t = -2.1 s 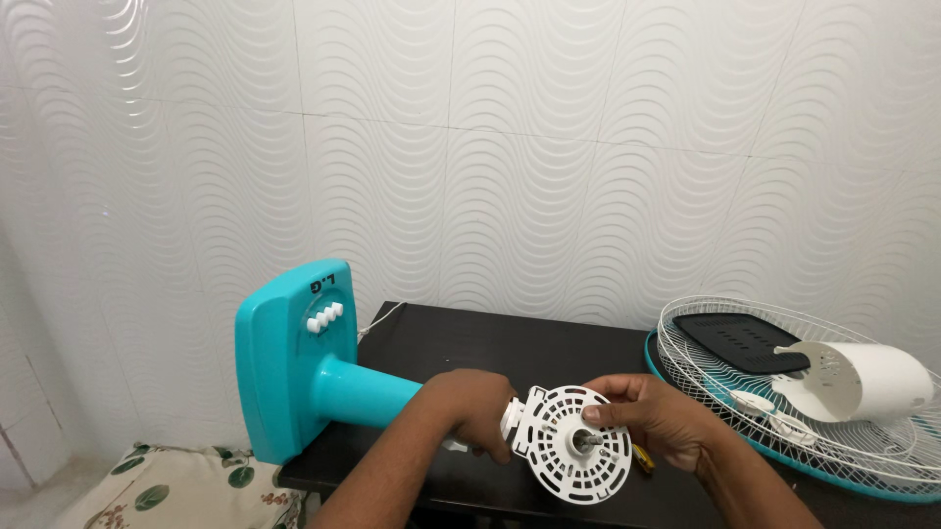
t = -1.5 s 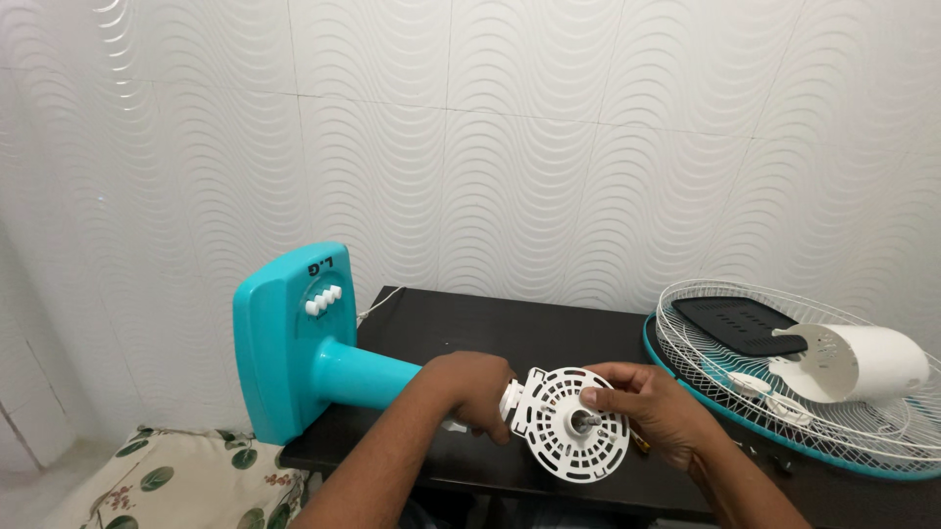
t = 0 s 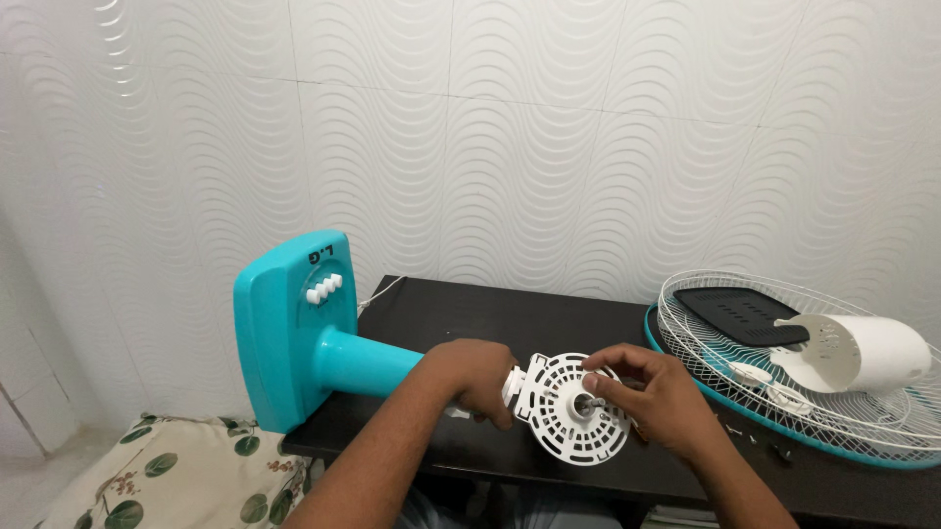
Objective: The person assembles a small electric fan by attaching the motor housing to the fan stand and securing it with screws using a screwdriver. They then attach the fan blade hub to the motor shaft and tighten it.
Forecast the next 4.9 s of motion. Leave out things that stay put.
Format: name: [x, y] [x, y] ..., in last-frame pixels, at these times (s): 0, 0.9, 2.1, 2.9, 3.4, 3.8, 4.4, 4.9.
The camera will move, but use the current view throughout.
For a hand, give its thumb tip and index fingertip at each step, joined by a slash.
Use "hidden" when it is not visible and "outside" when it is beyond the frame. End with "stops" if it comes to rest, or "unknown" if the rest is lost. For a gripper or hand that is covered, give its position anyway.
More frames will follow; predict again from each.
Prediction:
yellow-handled screwdriver: hidden hidden [657, 435] [636, 423] [630, 434] [621, 436] [622, 430] [625, 424]
left hand: [499, 427]/[500, 411] [500, 425]/[498, 405] [500, 415]/[496, 385] stops
right hand: [590, 381]/[592, 377] [588, 393]/[595, 376] [663, 450]/[670, 427] [632, 435]/[645, 416] [611, 422]/[636, 439] [607, 446]/[623, 429] [611, 438]/[628, 415] [614, 427]/[628, 424]

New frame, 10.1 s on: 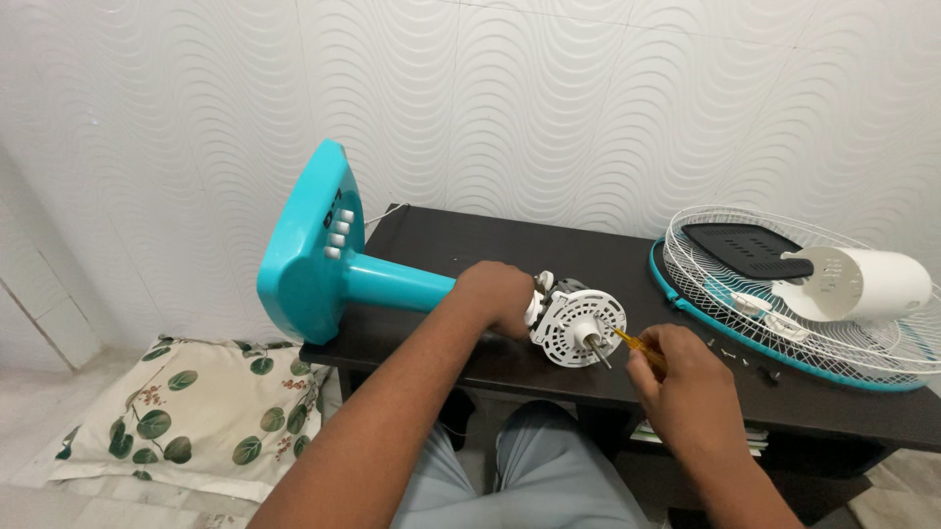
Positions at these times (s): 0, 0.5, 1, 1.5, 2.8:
right hand: [628, 350]/[646, 334] [625, 353]/[640, 336] [628, 352]/[643, 343] [630, 355]/[647, 333] [635, 347]/[634, 363]

